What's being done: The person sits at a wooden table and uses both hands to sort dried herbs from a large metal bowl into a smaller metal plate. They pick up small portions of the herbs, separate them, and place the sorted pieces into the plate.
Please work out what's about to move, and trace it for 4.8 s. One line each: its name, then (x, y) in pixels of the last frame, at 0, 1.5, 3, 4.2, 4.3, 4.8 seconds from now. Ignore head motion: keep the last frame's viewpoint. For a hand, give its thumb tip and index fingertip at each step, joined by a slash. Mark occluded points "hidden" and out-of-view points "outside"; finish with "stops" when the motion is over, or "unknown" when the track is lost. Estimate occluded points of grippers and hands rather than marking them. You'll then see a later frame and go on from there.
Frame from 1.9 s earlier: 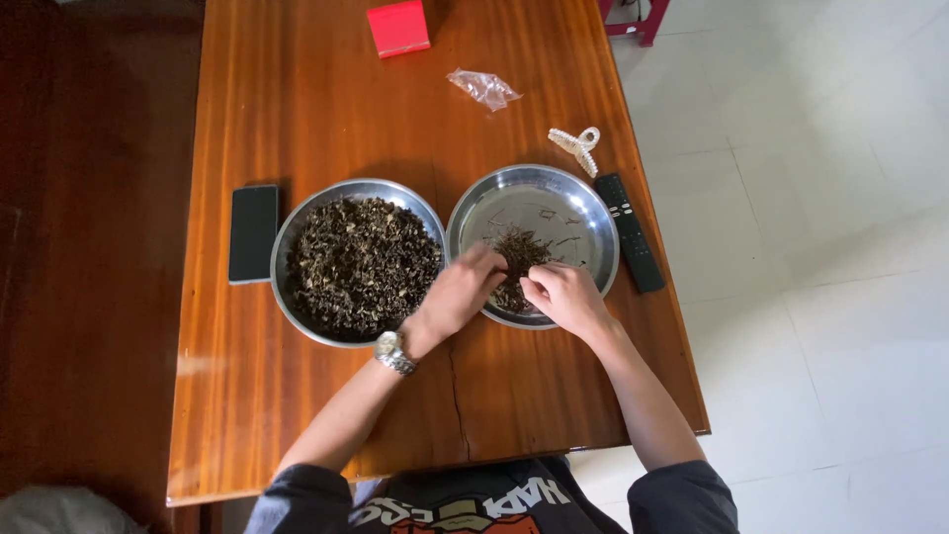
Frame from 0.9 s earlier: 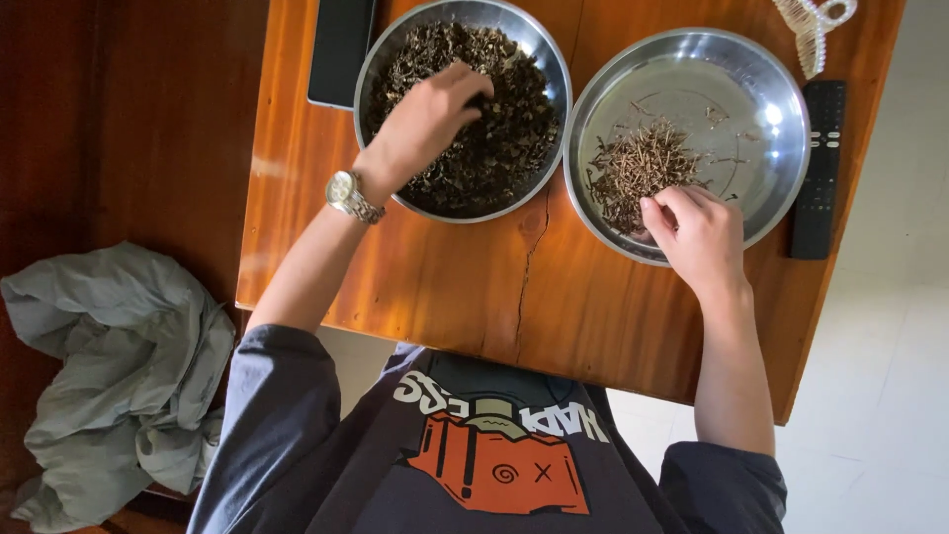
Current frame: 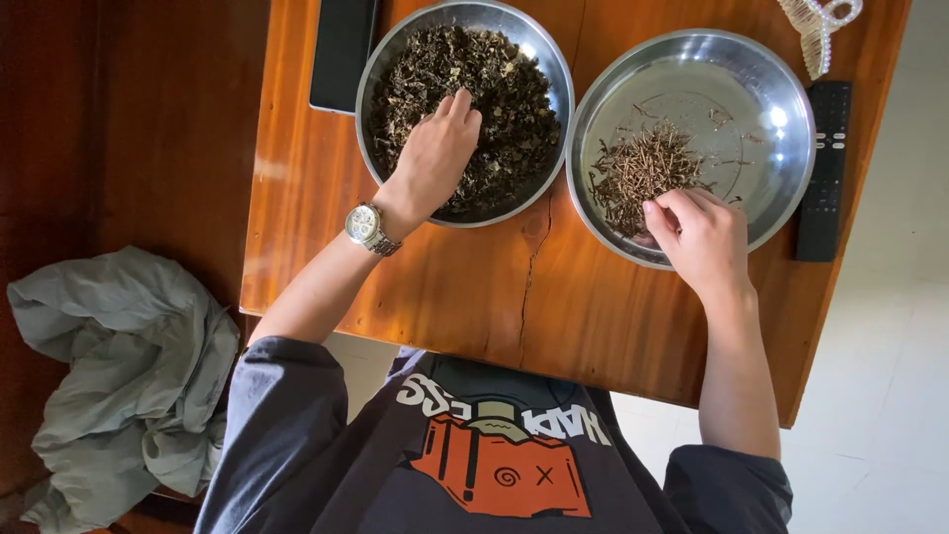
left hand: (440, 142)/(463, 139) (433, 157)/(467, 156) (483, 172)/(485, 169) (479, 171)/(472, 166) (463, 157)/(446, 159) (454, 153)/(427, 146)
right hand: (654, 200)/(666, 220) (652, 198)/(662, 217) (506, 180)/(522, 167) (574, 166)/(572, 169) (617, 166)/(615, 172) (561, 180)/(572, 154)

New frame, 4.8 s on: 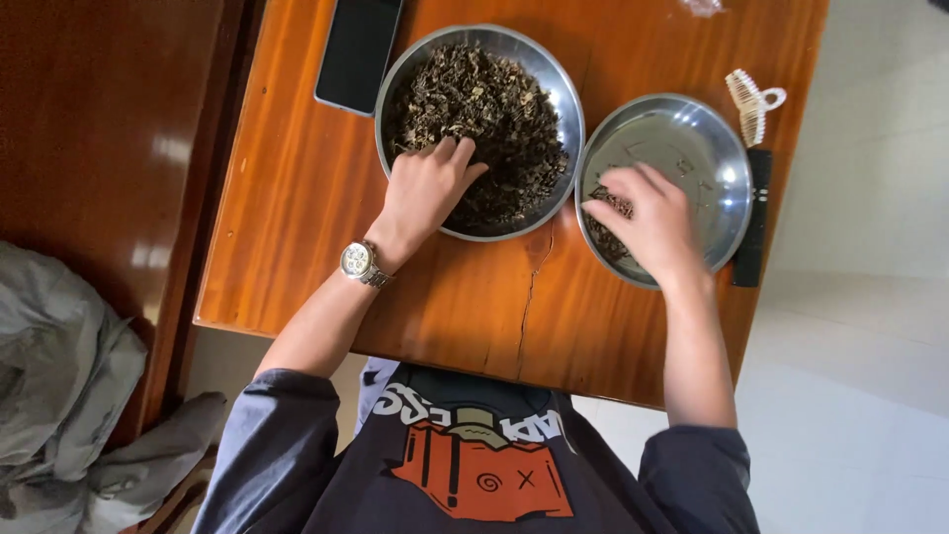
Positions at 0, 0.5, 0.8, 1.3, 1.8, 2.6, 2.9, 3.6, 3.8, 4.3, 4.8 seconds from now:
clump of dried herbs: hidden hidden (474, 153) (473, 153) (474, 150) (468, 150) (469, 149) (456, 153) (440, 151) (434, 153) hidden
left hand: (485, 167)/(461, 157) (480, 161)/(452, 135) (477, 166)/(463, 130) (483, 175)/(469, 122) (477, 157)/(472, 124) (449, 134)/(473, 122) (451, 130)/(476, 126) (460, 139)/(475, 138) (444, 132)/(459, 129) (446, 134)/(453, 133) (453, 139)/(457, 138)
right hand: (588, 203)/(601, 182) (505, 196)/(503, 143) (498, 191)/(492, 149) (495, 174)/(485, 141) (485, 162)/(477, 137) (496, 168)/(490, 140) (511, 165)/(508, 136) (505, 165)/(495, 154) (506, 164)/(498, 156) (507, 163)/(499, 157) (499, 169)/(501, 158)

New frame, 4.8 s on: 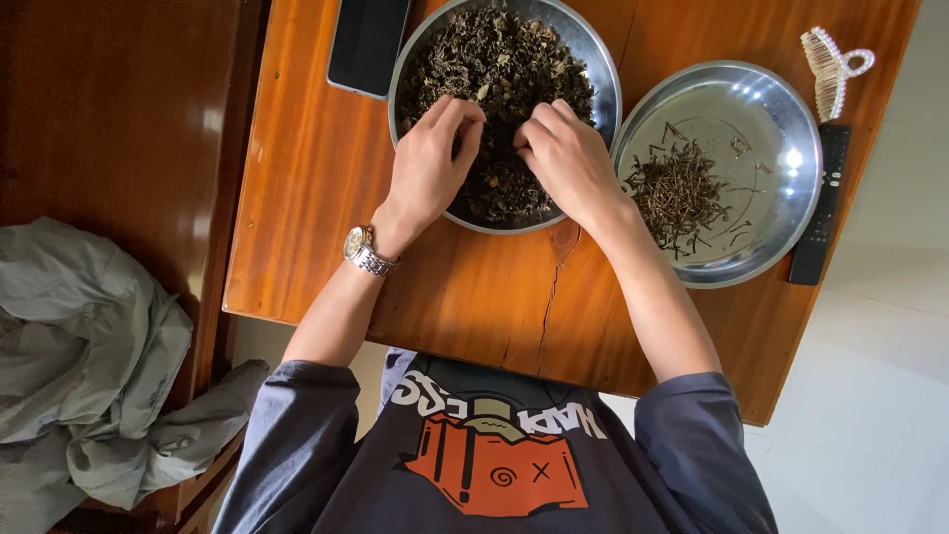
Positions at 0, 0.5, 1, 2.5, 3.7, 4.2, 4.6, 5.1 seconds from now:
left hand: (474, 123)/(478, 121) (502, 144)/(502, 144) (499, 136)/(500, 142) (482, 143)/(479, 145) (465, 117)/(461, 124) (468, 118)/(456, 127) (490, 142)/(489, 135) (495, 150)/(485, 155)
right hand: (527, 151)/(530, 139) (520, 147)/(519, 145) (538, 153)/(529, 153) (504, 154)/(508, 145) (496, 149)/(503, 150) (502, 146)/(502, 137) (513, 136)/(513, 134) (504, 146)/(501, 143)

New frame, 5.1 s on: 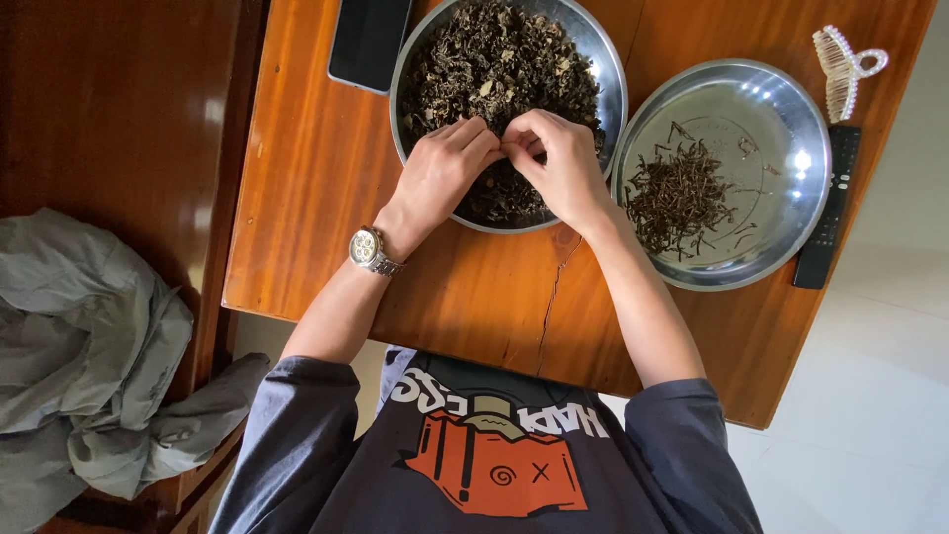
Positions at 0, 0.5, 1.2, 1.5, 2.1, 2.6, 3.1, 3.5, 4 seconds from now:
left hand: (498, 146)/(488, 151) (496, 172)/(481, 167) (485, 185)/(479, 179) (481, 188)/(476, 176) (474, 167)/(476, 167) (500, 154)/(496, 155) (507, 153)/(500, 159) (514, 168)/(508, 170) (477, 138)/(473, 136)
right hand: (507, 142)/(504, 139) (603, 164)/(599, 159) (662, 194)/(659, 188) (569, 190)/(565, 187) (517, 183)/(520, 174) (514, 154)/(518, 154) (532, 147)/(530, 145) (524, 167)/(529, 167) (693, 182)/(685, 204)

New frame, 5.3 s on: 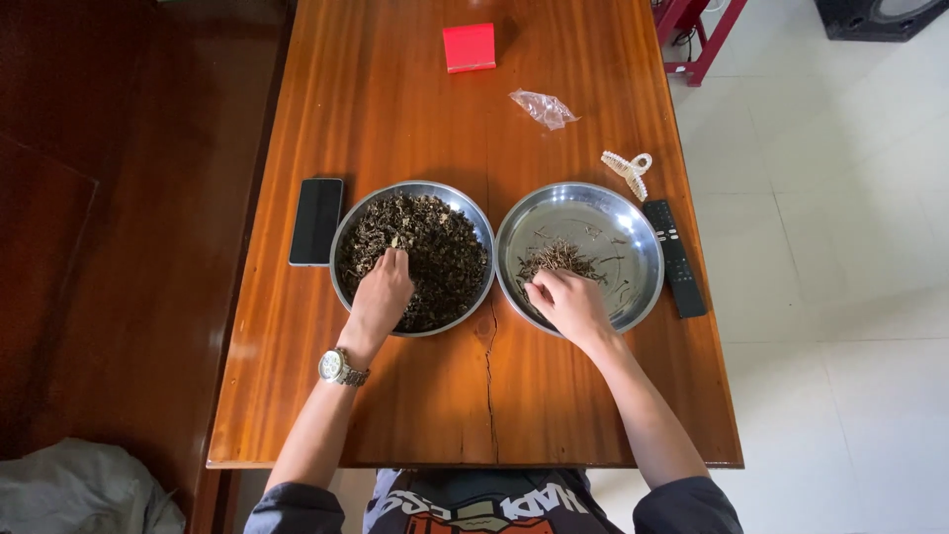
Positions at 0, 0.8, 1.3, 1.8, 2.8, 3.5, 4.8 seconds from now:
left hand: (398, 283)/(403, 270) (432, 277)/(428, 282) (442, 287)/(434, 295) (423, 277)/(409, 292) (400, 276)/(389, 270) (408, 263)/(401, 253) (409, 266)/(408, 266)
right hand: (528, 284)/(541, 294) (479, 284)/(481, 287) (452, 284)/(454, 289) (504, 268)/(507, 277) (424, 265)/(416, 257) (420, 261)/(417, 257) (412, 266)/(415, 268)

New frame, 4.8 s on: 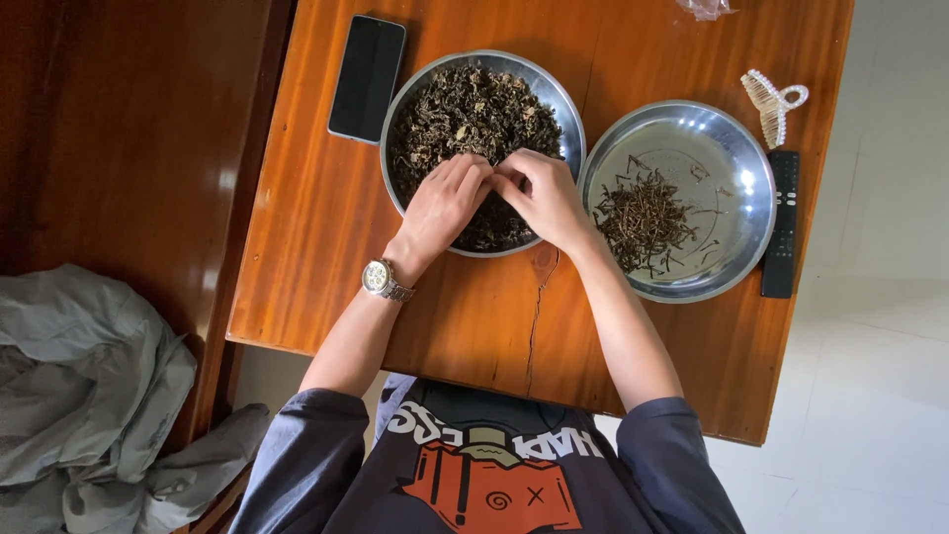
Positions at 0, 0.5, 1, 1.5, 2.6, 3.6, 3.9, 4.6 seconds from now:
left hand: (487, 177)/(488, 177) (489, 171)/(483, 172) (491, 167)/(493, 165) (469, 169)/(483, 171) (505, 174)/(502, 166) (508, 173)/(518, 165) (500, 177)/(501, 168) (520, 177)/(528, 167)
right hand: (490, 176)/(493, 179) (612, 206)/(610, 207) (630, 218)/(633, 218) (630, 232)/(634, 235) (634, 231)/(641, 236) stops

